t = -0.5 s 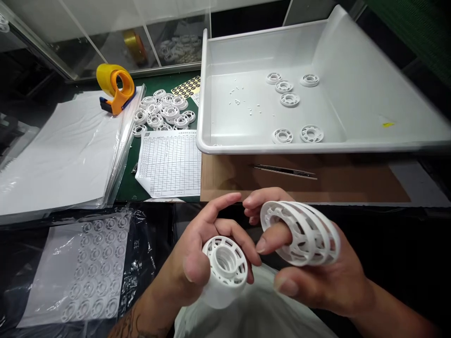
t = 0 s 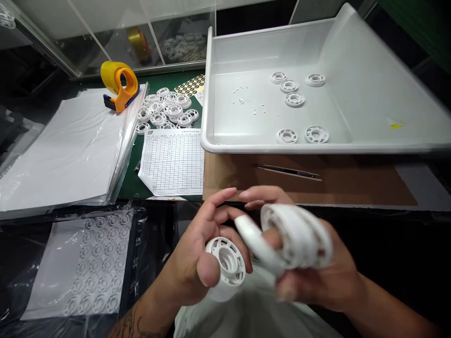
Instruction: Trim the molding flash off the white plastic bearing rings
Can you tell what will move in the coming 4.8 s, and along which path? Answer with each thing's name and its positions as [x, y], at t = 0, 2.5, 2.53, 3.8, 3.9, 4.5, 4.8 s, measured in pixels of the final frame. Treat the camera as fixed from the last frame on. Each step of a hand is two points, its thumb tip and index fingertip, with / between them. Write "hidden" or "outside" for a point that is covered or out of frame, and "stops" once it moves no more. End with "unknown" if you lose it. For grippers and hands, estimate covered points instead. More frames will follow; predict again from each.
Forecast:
stack of white bearing rings: [296, 236] [277, 247] [281, 235] [239, 177] stops
white plastic bearing ring: hidden [214, 260] [211, 258] [223, 262] [227, 256] [223, 257] [217, 257]
white plastic bearing ring: hidden hidden hidden hidden [220, 268] [212, 258] [208, 262]
left hand: [196, 275]/[239, 192] [182, 207]/[219, 185] [182, 207]/[219, 185] [227, 212]/[234, 208] [224, 213]/[233, 208] [194, 271]/[228, 227] [178, 250]/[232, 235]
right hand: [277, 295]/[257, 254] [239, 277]/[238, 244] [240, 263]/[240, 237] [225, 274]/[237, 275] [227, 269]/[245, 273] [292, 179]/[275, 173] [293, 177]/[284, 172]

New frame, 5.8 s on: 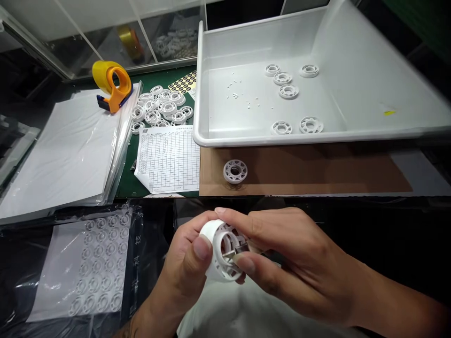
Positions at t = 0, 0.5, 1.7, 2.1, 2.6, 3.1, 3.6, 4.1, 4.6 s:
white plastic bearing ring: [229, 251] [228, 254] [220, 242] [218, 239] [225, 264] [229, 270] [230, 269] [231, 269] [233, 271]
white plastic bearing ring: [216, 247] [215, 251] [204, 243] [203, 241] [212, 265] [215, 271] [217, 270] stops
trimming knife: [248, 249] [246, 252] [251, 242] [248, 239] [242, 266] [248, 271] [251, 267] [246, 269] [246, 264]
left hand: [206, 232]/[234, 229] [212, 244]/[240, 237] [244, 291]/[211, 221] [237, 286]/[207, 219] [202, 216]/[248, 263] [208, 217]/[239, 282] [215, 218]/[251, 283] [214, 219]/[248, 291] [215, 216]/[249, 291]
right hand: [237, 253]/[206, 223] [241, 258]/[212, 214] [229, 235]/[215, 199] [228, 237]/[212, 203] [241, 266]/[209, 235] [238, 268]/[214, 236] [241, 273]/[234, 247] [237, 278]/[230, 242] [238, 271]/[235, 246]

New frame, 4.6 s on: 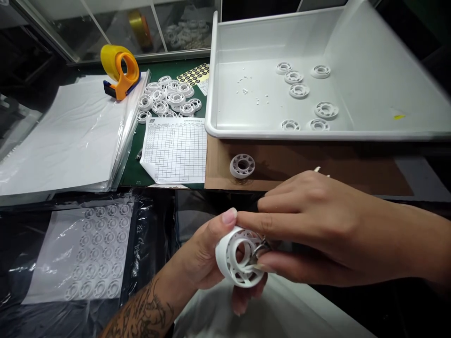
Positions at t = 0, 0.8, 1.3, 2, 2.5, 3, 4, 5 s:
white plastic bearing ring: [243, 257] [240, 252] [229, 233] [226, 216] [239, 216] [278, 190] [279, 165] [277, 167]
white plastic bearing ring: [230, 256] [229, 252] [219, 233] [218, 221] [229, 219] [223, 221] [222, 202] [245, 221]
trimming knife: [266, 245] [261, 246] [291, 261] [290, 272] [282, 248] [328, 211] [290, 177] [276, 226]
left hand: [225, 205]/[258, 277] [228, 205]/[251, 276] [215, 191]/[252, 235] [216, 182]/[244, 211] [220, 185]/[244, 203] [189, 199]/[243, 200] [218, 205]/[225, 181] [262, 262]/[248, 192]
right hand: [255, 253]/[246, 233] [248, 264]/[241, 230] [283, 296]/[242, 230] [254, 250]/[234, 231] [251, 238]/[237, 224] [273, 209]/[276, 205] [278, 173]/[276, 171] [258, 227]/[239, 186]

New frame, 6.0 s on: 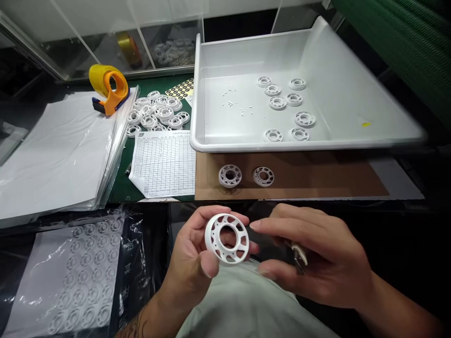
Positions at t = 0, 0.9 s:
white plastic bearing ring: [228, 238] [227, 169]
trimming knife: [298, 255] [349, 213]
left hand: [213, 262]/[228, 211] [231, 181]/[227, 180]
right hand: [261, 262]/[251, 229] [315, 204]/[305, 199]

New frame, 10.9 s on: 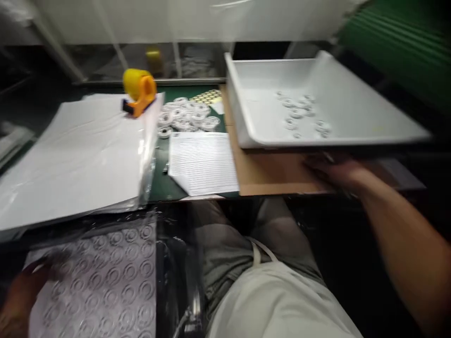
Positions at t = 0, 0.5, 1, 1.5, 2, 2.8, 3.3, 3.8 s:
trimming knife: hidden [300, 164] [309, 166] [310, 167] hidden hidden [314, 167] [314, 167]
small bunch of white bearing rings: hidden hidden hidden hidden [290, 138] [295, 114] [284, 124] [264, 101]

